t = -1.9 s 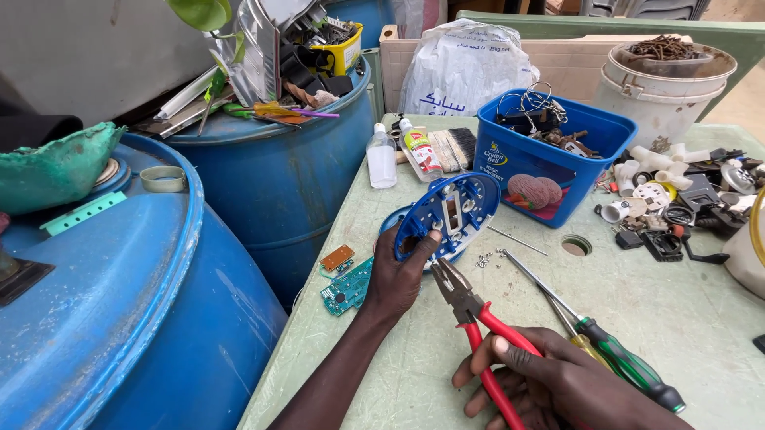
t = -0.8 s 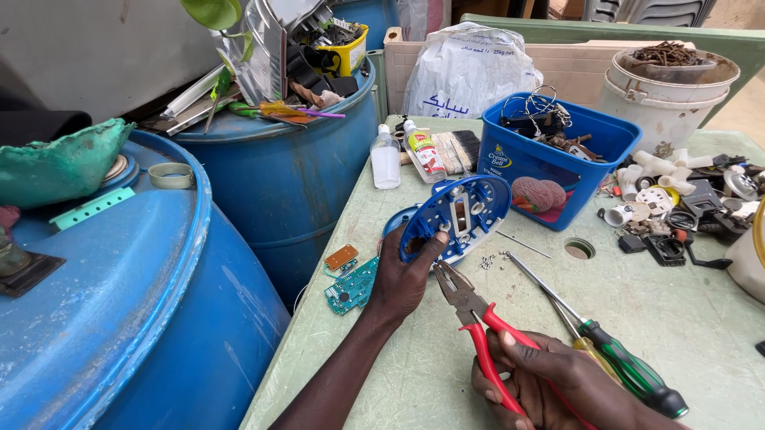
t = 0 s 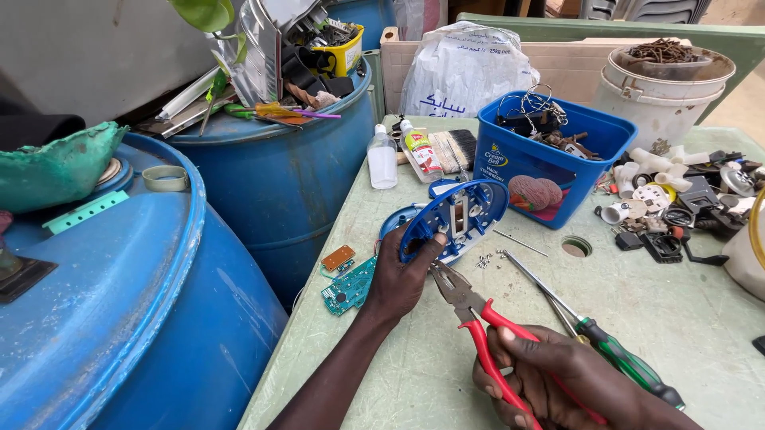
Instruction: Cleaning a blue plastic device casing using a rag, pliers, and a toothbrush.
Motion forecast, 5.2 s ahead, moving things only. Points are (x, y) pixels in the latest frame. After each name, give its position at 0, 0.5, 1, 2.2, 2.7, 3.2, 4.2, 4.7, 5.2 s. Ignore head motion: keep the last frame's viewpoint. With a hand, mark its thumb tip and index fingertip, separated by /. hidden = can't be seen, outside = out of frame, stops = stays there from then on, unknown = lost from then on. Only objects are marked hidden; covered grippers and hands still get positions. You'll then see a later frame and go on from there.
round blue plastic casing: (455, 220) (456, 222) (449, 215) (450, 214) (444, 214) (457, 216) (449, 214) (440, 213) (462, 225)
red-handled pliers: (478, 315) (478, 314) (473, 314) (474, 315) (479, 317) (485, 317) (491, 309) (488, 370) (488, 370)
left hand: (439, 236)/(439, 225) (443, 234)/(448, 227) (435, 232)/(436, 220) (435, 232)/(436, 222) (432, 229)/(425, 211) (441, 233)/(444, 228) (437, 229)/(443, 221) (435, 228)/(429, 210) (456, 242)/(459, 225)
right hand: (492, 337)/(487, 358) (483, 347)/(493, 361) (474, 345)/(475, 378) (482, 338)/(469, 386) (491, 338)/(483, 374) (492, 344)/(488, 335) (497, 348)/(511, 347) (491, 306)/(507, 335) (458, 272)/(472, 304)

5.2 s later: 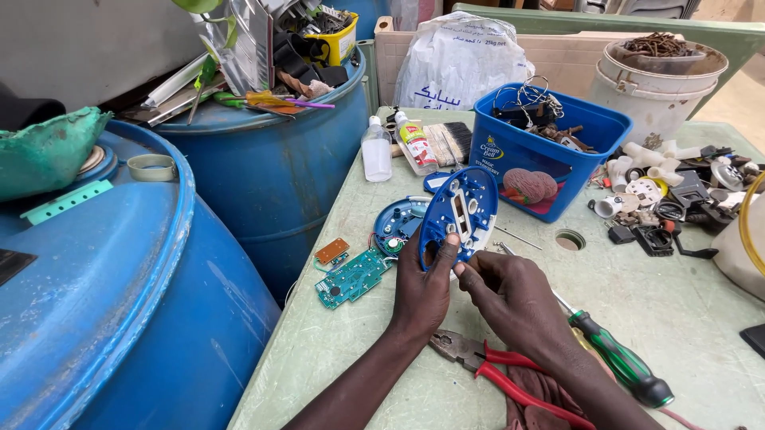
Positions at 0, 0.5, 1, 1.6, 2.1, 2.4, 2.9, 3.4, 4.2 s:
round blue plastic casing: (459, 217) (459, 220) (461, 221) (454, 220) (455, 220) (425, 205) (413, 206) (372, 194) (371, 195)
left hand: (454, 235)/(456, 217) (453, 236)/(455, 216) (454, 237)/(454, 215) (449, 236)/(448, 218) (450, 235)/(451, 213) (420, 221)/(426, 211) (410, 217)/(413, 204) (368, 209)/(364, 196) (367, 207)/(363, 197)
right hand: (454, 265)/(468, 296) (463, 280)/(469, 283) (463, 279)/(468, 285) (452, 286)/(461, 272) (465, 278)/(466, 282) (504, 251)/(498, 250) (484, 245)/(476, 246) (498, 224)/(489, 223) (466, 204)/(462, 212)

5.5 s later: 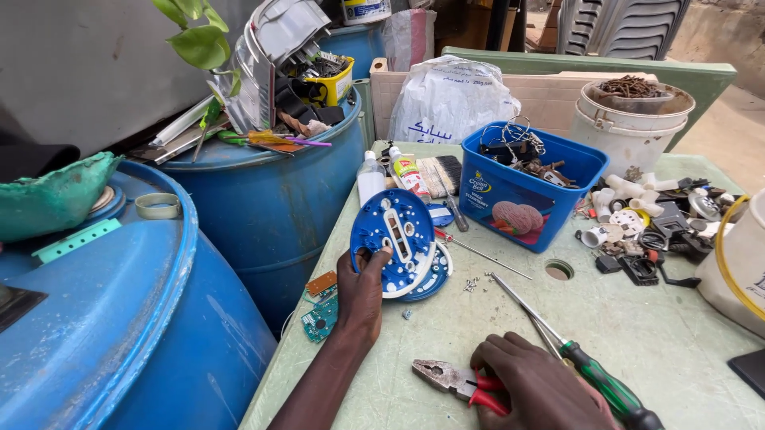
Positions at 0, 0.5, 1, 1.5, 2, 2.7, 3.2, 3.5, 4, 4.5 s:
round blue plastic casing: (393, 240) (419, 242) (414, 243) (427, 250) (430, 252) (431, 258) (430, 254) (429, 256) (432, 255) (425, 256)
red-handled pliers: (475, 387) (575, 255) (504, 311) (494, 306) (503, 306) (502, 310) (501, 309) (506, 308) (496, 306) (494, 307)
left hand: (390, 248)/(381, 233) (411, 252)/(413, 243) (406, 248)/(411, 237) (421, 261)/(423, 242) (422, 262)/(425, 243) (429, 269)/(428, 240) (427, 268)/(428, 238) (428, 268)/(428, 239) (428, 270)/(428, 242) (423, 267)/(425, 245)
right hand: (483, 406)/(476, 377) (584, 269)/(510, 269) (504, 336)/(501, 385) (508, 341)/(491, 364) (524, 328)/(533, 364) (510, 335)/(519, 375) (509, 333)/(517, 353) (505, 341)/(514, 346) (508, 334)/(512, 354) (506, 328)/(514, 365)

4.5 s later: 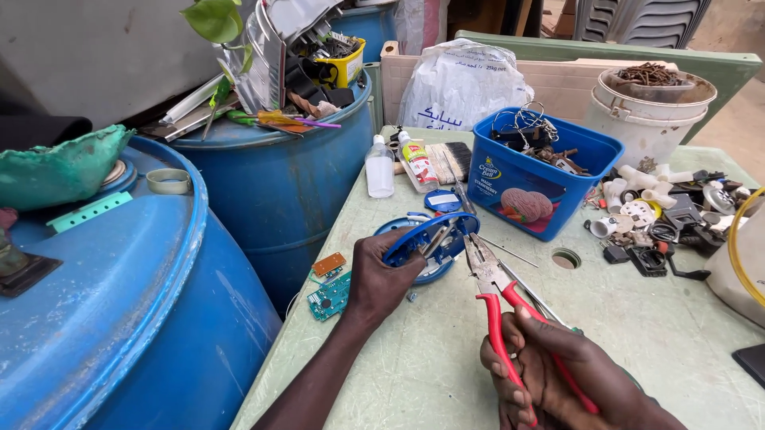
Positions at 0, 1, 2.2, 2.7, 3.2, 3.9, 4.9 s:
right hand: (512, 314)/(518, 350) (504, 322)/(506, 363) (517, 320)/(520, 355) (508, 325)/(522, 350) (505, 326)/(505, 345) (505, 328)/(520, 355) (514, 321)/(519, 354)

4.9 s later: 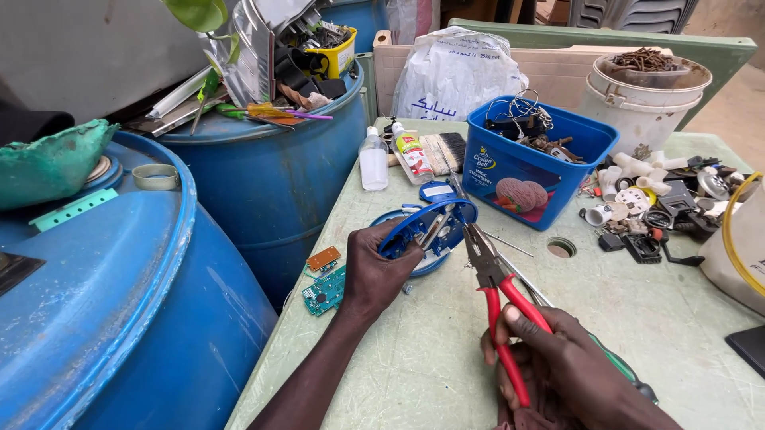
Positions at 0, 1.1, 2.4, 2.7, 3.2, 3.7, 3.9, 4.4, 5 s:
round blue plastic casing: (429, 231) (431, 227) (451, 238) (450, 236) (450, 238) (447, 236) (448, 237) (444, 234) (407, 220)
red-handled pliers: (497, 285) (609, 259) (591, 273) stops
left hand: (425, 239)/(425, 221) (423, 230)/(426, 234) (436, 250)/(450, 240) (435, 251)/(449, 234) (434, 252)/(448, 238) (431, 251)/(444, 249) (433, 252)/(444, 253) (430, 249)/(441, 251) (401, 224)/(403, 229)
right hand: (506, 312)/(512, 345) (611, 295)/(629, 288) (489, 227)/(483, 247) (484, 230)/(483, 242) (486, 228)/(481, 255) (478, 231)/(485, 233) (484, 228)/(481, 244) (471, 232)/(476, 243) (471, 347)/(478, 349)

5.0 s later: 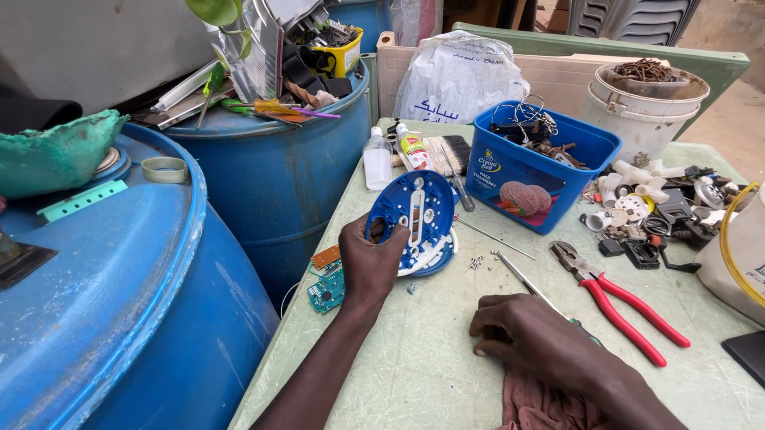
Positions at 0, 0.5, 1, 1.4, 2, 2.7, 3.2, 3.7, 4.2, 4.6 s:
round blue plastic casing: (414, 220) (387, 211) (389, 214) (392, 216) (401, 220) (409, 230) (411, 231) (435, 243) (448, 257) (461, 269)
dusty pink rag: (544, 405) (544, 405) (544, 405) (544, 405) (544, 405) (544, 405) (532, 367) (563, 355) (504, 333) (529, 351)
left hand: (407, 224)/(409, 229) (383, 213)/(372, 201) (383, 214)/(370, 201) (388, 222)/(386, 210) (397, 226)/(395, 214) (408, 233)/(401, 219) (406, 232)/(399, 219) (426, 236)/(420, 223) (440, 248)/(437, 239) (451, 262)/(453, 263)
right hand: (475, 348)/(481, 349) (488, 284)/(483, 290) (475, 342)/(486, 349) (480, 225)/(473, 230) (482, 226)/(475, 226) (504, 269)/(482, 267) (518, 384)/(505, 356) (556, 285)/(546, 287) (488, 274)/(479, 259) (492, 277)/(490, 268)

